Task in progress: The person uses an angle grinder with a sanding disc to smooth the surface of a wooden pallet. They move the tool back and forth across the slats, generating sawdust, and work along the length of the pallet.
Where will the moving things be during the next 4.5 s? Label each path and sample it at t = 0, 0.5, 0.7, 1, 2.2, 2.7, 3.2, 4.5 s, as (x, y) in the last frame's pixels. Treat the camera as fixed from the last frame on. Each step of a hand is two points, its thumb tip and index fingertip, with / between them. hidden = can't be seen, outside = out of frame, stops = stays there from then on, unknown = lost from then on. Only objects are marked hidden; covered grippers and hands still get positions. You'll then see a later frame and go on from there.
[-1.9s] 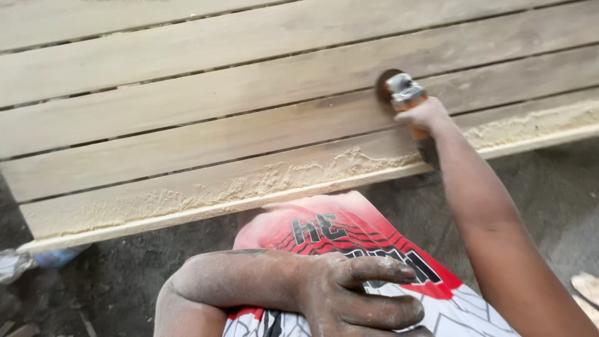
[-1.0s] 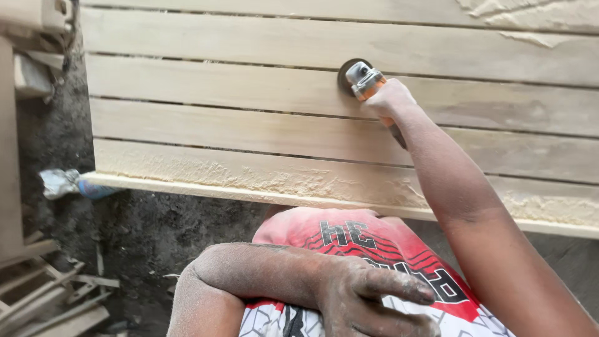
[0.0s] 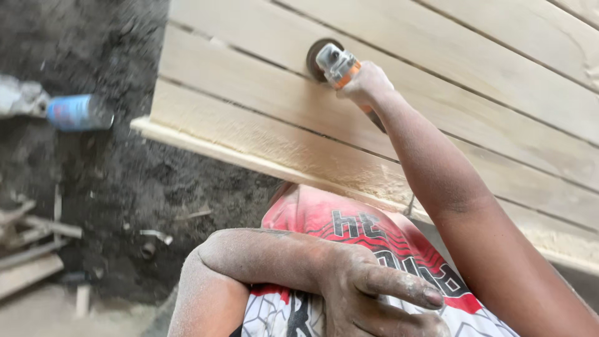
orange and grey angle grinder: (348, 77) (446, 111) (452, 113) (364, 71) (314, 65) (427, 94) (527, 132) (305, 79)
left hand: (401, 330)/(426, 330) outside outside outside (340, 261)/(355, 262) (408, 332)/(425, 330) outside/(436, 325) (330, 280)/(343, 269)
right hand: (341, 96)/(352, 81) (429, 111)/(438, 110) (435, 110)/(443, 107) (351, 82)/(361, 74) (305, 81)/(318, 69) (407, 105)/(422, 102) (510, 126)/(516, 124) (300, 98)/(310, 84)

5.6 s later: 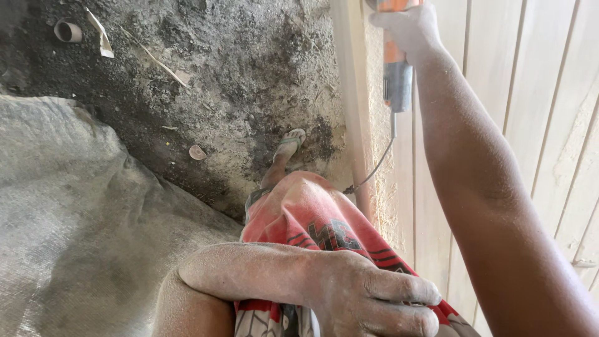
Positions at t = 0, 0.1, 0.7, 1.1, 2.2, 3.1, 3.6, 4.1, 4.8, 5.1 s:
orange and grey angle grinder: (397, 23) (394, 27) (393, 70) (390, 139) (396, 107) (394, 29) (378, 48) (382, 137) (392, 132) (384, 98)
left hand: outside/(402, 334) outside/(398, 331) (410, 332)/(428, 332) outside outside (400, 336)/(413, 323) outside/(425, 328) (436, 336)/(449, 333) (472, 320)/(475, 309) (467, 297)/(477, 296)
right hand: (374, 20)/(386, 16) (371, 25)/(383, 19) (393, 66)/(382, 66) (375, 142)/(384, 139) (381, 114)/(392, 112) (376, 30)/(384, 26) (359, 53)/(369, 49) (367, 139)/(377, 140) (380, 130)/(384, 132) (370, 99)/(375, 98)

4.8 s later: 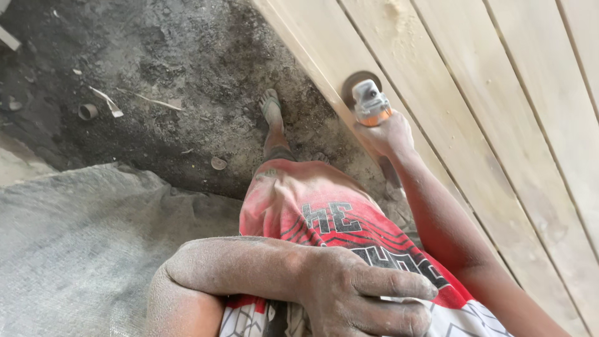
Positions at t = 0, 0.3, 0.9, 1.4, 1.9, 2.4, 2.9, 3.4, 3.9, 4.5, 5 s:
orange and grey angle grinder: (375, 121) (349, 93) (298, 33) (321, 9) (310, 18) (320, 61) (372, 125) (396, 132) (345, 76) (342, 62) (401, 143)
left hand: outside/(400, 323) (383, 312)/(398, 308) (352, 311)/(369, 296) (329, 306)/(345, 286) (339, 300)/(357, 294) (351, 313)/(367, 300) (395, 331)/(397, 327) outside/(410, 335) (375, 297)/(393, 307) (396, 310)/(408, 309) (390, 308)/(399, 316)
right hand: (359, 126)/(370, 124) (334, 103)/(344, 97) (276, 41)/(286, 33) (300, 8)/(312, 3) (290, 32)/(302, 22) (308, 75)/(320, 62) (358, 127)/(373, 127) (377, 138)/(393, 141) (331, 90)/(342, 84) (330, 72)/(345, 70) (386, 149)/(399, 143)

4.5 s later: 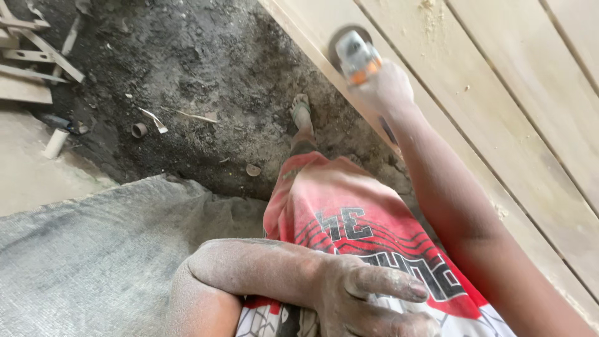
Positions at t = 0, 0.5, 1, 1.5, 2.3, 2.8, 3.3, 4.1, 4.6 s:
orange and grey angle grinder: (364, 74) (439, 147) (421, 126) (381, 75) (382, 90) (434, 119) (435, 127) (377, 54) (418, 104)
left hand: (406, 330)/(419, 330) (400, 328)/(410, 336) (396, 333)/outside (398, 299)/(417, 320) outside outside outside outside outside
right hand: (353, 85)/(370, 81) (421, 156)/(437, 147) (410, 141)/(423, 127) (376, 97)/(390, 82) (377, 109)/(387, 97) (423, 134)/(436, 126) (420, 141)/(432, 134) (369, 75)/(386, 64) (406, 122)/(417, 110)

